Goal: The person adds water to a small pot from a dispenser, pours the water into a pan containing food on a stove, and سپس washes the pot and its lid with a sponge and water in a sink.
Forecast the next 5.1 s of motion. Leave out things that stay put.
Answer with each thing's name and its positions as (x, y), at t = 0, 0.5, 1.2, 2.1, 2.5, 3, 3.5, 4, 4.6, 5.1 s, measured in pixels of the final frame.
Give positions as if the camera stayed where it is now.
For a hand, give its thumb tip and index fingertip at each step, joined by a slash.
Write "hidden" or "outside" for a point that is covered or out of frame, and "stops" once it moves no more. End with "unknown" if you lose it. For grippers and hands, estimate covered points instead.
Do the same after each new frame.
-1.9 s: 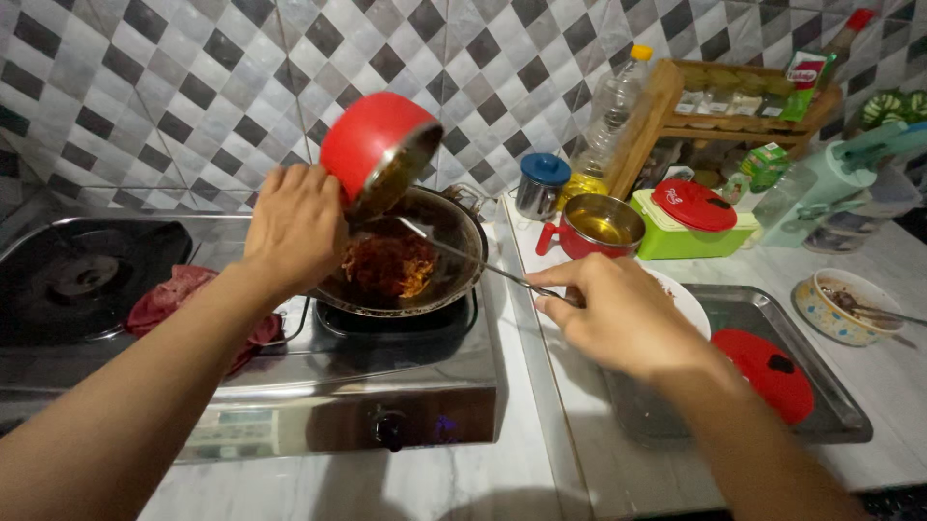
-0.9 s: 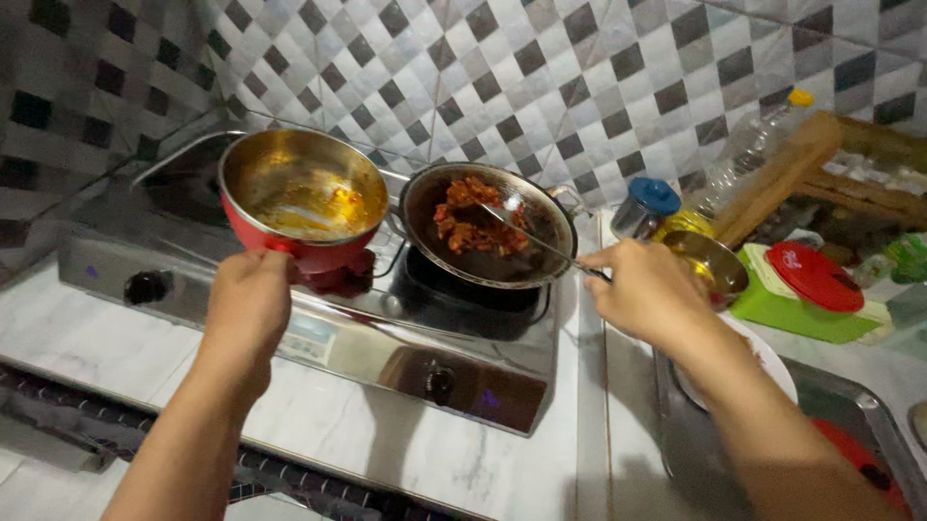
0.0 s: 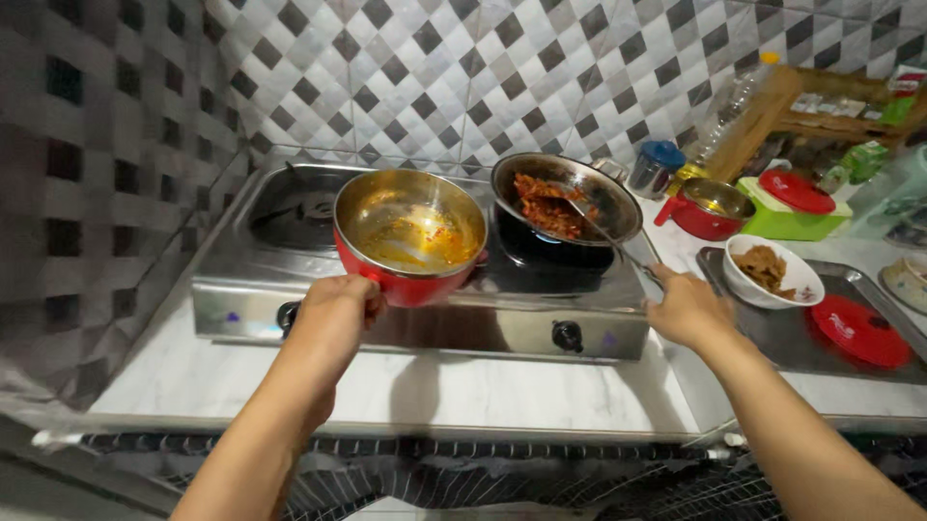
red steel-lined pot with sauce residue: (410, 236) (276, 321) hidden hidden hidden hidden hidden hidden hidden hidden
metal spatula: (611, 242) (613, 287) stops
left hand: (372, 292)/(375, 318) (235, 419)/(251, 450) unknown
right hand: (645, 304)/(652, 263) (498, 351)/(503, 299) outside unknown

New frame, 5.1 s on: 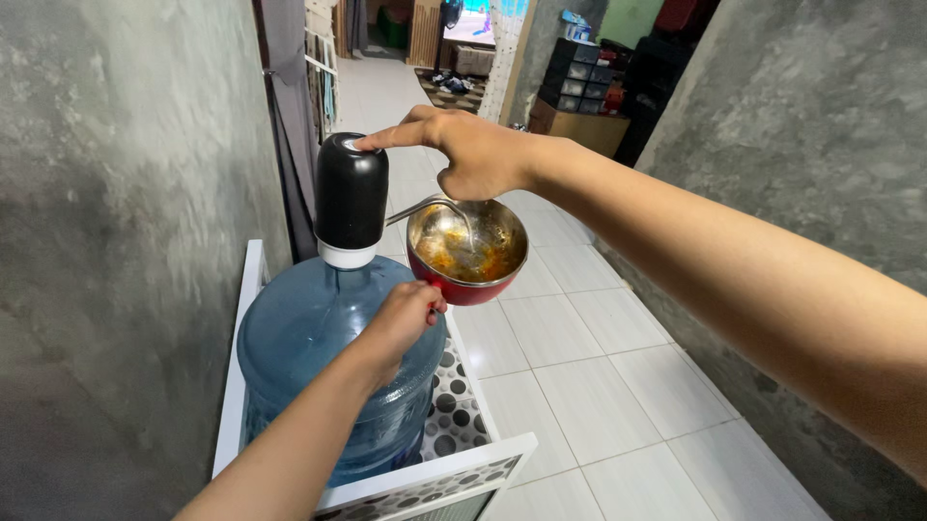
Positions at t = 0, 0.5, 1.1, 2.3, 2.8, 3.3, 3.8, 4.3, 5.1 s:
red steel-lined pot with sauce residue: (466, 250) (465, 285) (557, 275) outside outside hidden hidden hidden hidden
left hand: (437, 294)/(443, 310) (439, 312)/(443, 329) (526, 312)/(529, 326) (912, 337)/(891, 352) outside outside unknown
right hand: (458, 184)/(357, 149) (444, 211)/(357, 193) (629, 226)/(608, 192) outside unknown

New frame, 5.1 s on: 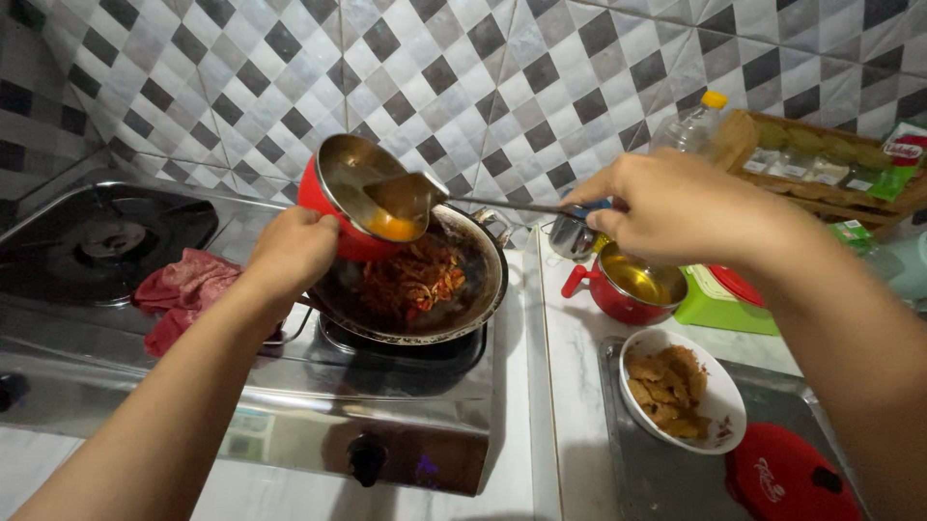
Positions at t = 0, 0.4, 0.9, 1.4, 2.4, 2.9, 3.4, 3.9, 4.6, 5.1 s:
red steel-lined pot with sauce residue: (364, 195) (370, 199) (396, 205) (379, 186) (393, 176) (384, 155) (328, 162) (136, 230) (169, 319) (175, 322)
metal spatula: (492, 203) (488, 207) (523, 165) (514, 189) (528, 240) (510, 262) (507, 257) (531, 209) (477, 224) (495, 230)
left hand: (330, 220)/(326, 240) (336, 218)/(346, 244) (342, 222)/(341, 237) (337, 222)/(344, 239) (334, 224)/(332, 206) (337, 214)/(328, 198) (311, 215)/(293, 225) (88, 261)/(125, 278) (125, 373)/(160, 391) (138, 377)/(166, 398)
right hand: (594, 221)/(566, 203) (587, 224)/(562, 202) (629, 174)/(592, 141) (623, 203)/(585, 163) (603, 271)/(592, 247) (573, 292)/(560, 265) (587, 279)/(571, 265) (602, 207)/(578, 180) (553, 239)/(533, 210) (570, 235)/(545, 207)

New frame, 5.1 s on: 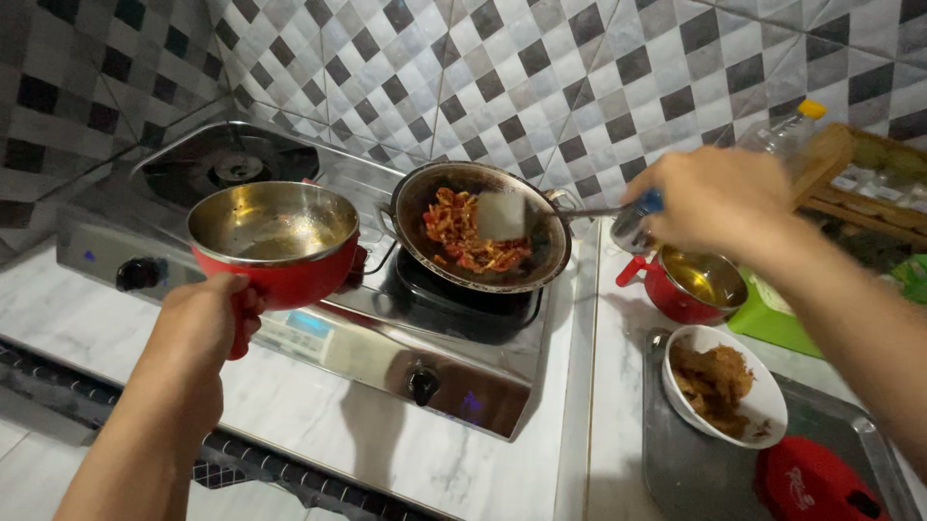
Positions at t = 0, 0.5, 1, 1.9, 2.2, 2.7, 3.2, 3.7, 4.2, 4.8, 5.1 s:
red steel-lined pot with sauce residue: (275, 242) (272, 248) (270, 249) (266, 261) (273, 261) (280, 265) (281, 267) (278, 267) (280, 267) (224, 277) (239, 264)
metal spatula: (577, 213) (571, 222) (582, 156) (530, 151) (584, 168) (588, 220) (548, 221) (527, 250) (535, 269) stops
crumpled red cloth: (355, 263) (355, 263) (355, 263) (355, 263) (355, 263) (355, 263) (355, 263) (355, 263) (355, 263) (345, 219) (340, 219)
black stove knob: (423, 385) (423, 385) (423, 385) (423, 385) (423, 385) (423, 385) (423, 385) (423, 385) (435, 363) (433, 383) (431, 394)
left hand: (239, 282)/(257, 306) (234, 284)/(254, 309) (231, 289)/(250, 312) (231, 303)/(242, 324) (240, 302)/(251, 325) (247, 304)/(257, 329) (246, 308)/(254, 330) (241, 306)/(253, 329) (240, 307)/(249, 329) (173, 322)/(186, 351) (184, 316)/(194, 346)
right hand: (654, 231)/(632, 199) (628, 231)/(617, 213) (658, 153)/(639, 128) (622, 93)/(592, 92) (701, 136)/(675, 121) (707, 227)/(681, 201) (651, 244)/(628, 220) (589, 312)/(579, 271) (463, 357)/(491, 362) (365, 285)/(367, 249) (378, 301)/(373, 271)

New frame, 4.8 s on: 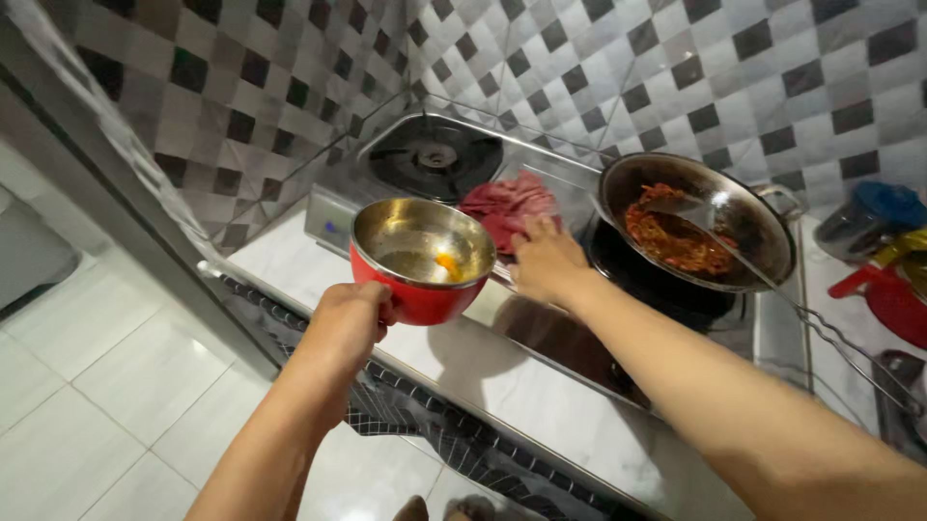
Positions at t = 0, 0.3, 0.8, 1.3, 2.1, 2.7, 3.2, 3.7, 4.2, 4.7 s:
red steel-lined pot with sauce residue: (422, 259) (439, 248) (661, 283) (911, 479) outside hidden hidden hidden hidden hidden
crumpled red cloth: (511, 210) (518, 212) (508, 242) (508, 242) hidden hidden hidden hidden hidden hidden
black stove knob: (608, 383) (607, 393) (605, 411) (605, 411) hidden hidden hidden hidden hidden hidden
left hand: (382, 294)/(390, 320) (395, 291)/(401, 317) (576, 310)/(575, 345) (777, 479)/outside outside unknown
right hand: (515, 274)/(516, 238) (532, 291)/(530, 261) outside outside outside unknown

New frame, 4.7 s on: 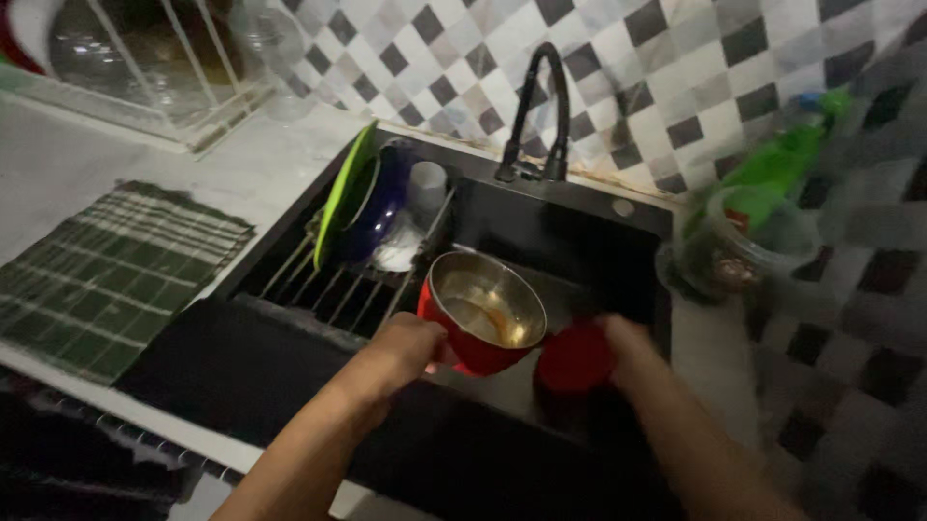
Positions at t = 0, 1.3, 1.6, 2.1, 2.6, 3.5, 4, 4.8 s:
red steel-lined pot with sauce residue: (482, 311) (526, 214) (539, 228) (556, 239) (562, 248) (532, 226) (552, 245) (545, 249)
red plastic lid with black tab: (575, 359) (645, 261) stops
dark green sponge: hidden (724, 144) (532, 220) (555, 236) (551, 217) (519, 229) (557, 260) (548, 260)
left hand: (439, 333)/(454, 357) (486, 249)/(483, 272) (508, 254)/(500, 268) (517, 255)/(507, 274) (536, 265)/(521, 280) (506, 246)/(494, 260) (524, 256)/(511, 263) (518, 262)/(497, 278)
right hand: (589, 324)/(591, 328) (645, 170)/(651, 178) (521, 224)/(505, 200) (535, 255)/(529, 234) (554, 224)/(567, 198) (523, 238)/(504, 227) (580, 273)/(559, 256) (553, 286)/(557, 263)

